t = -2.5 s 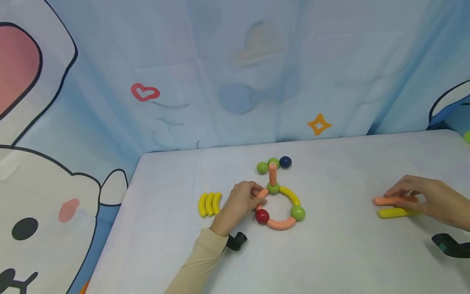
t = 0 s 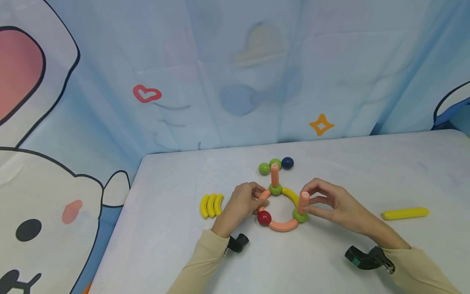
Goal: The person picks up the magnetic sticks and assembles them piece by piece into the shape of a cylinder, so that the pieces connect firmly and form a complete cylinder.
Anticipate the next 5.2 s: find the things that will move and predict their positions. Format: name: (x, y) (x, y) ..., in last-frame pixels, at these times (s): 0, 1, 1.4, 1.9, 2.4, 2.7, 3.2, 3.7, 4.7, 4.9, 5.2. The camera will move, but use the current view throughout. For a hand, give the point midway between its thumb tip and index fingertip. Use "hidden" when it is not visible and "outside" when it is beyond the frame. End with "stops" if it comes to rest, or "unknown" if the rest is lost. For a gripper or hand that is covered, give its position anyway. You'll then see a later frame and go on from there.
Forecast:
straight yellow magnetic stick: (405, 214) (404, 214) (400, 213) (341, 189) (263, 208) (261, 207) (261, 208) (263, 209) (261, 209) (261, 212) (261, 212)
right hand: (313, 202) (404, 214) (402, 211) (346, 193) (273, 208) (271, 206) (271, 208) (273, 210) (271, 206) (280, 200) (320, 184)

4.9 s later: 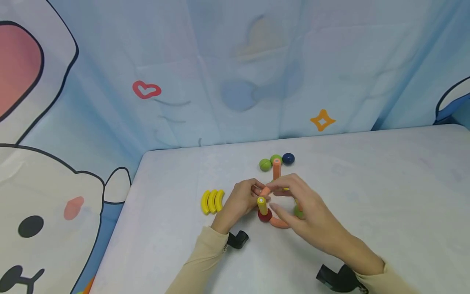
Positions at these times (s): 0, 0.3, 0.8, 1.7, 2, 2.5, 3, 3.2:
left hand: (278, 193) (278, 194) (277, 213) (279, 210) (279, 212) (273, 208) (280, 185) (282, 189)
right hand: (281, 197) (321, 180) (317, 200) (312, 213) (312, 212) (324, 200) (309, 164) (301, 162)

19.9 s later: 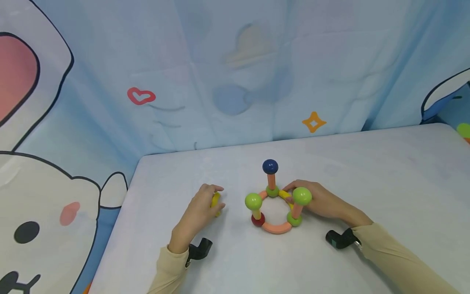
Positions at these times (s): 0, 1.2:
curved yellow magnetic stick: (216, 203) (235, 190)
left hand: (237, 196) (253, 185)
right hand: (297, 196) (296, 156)

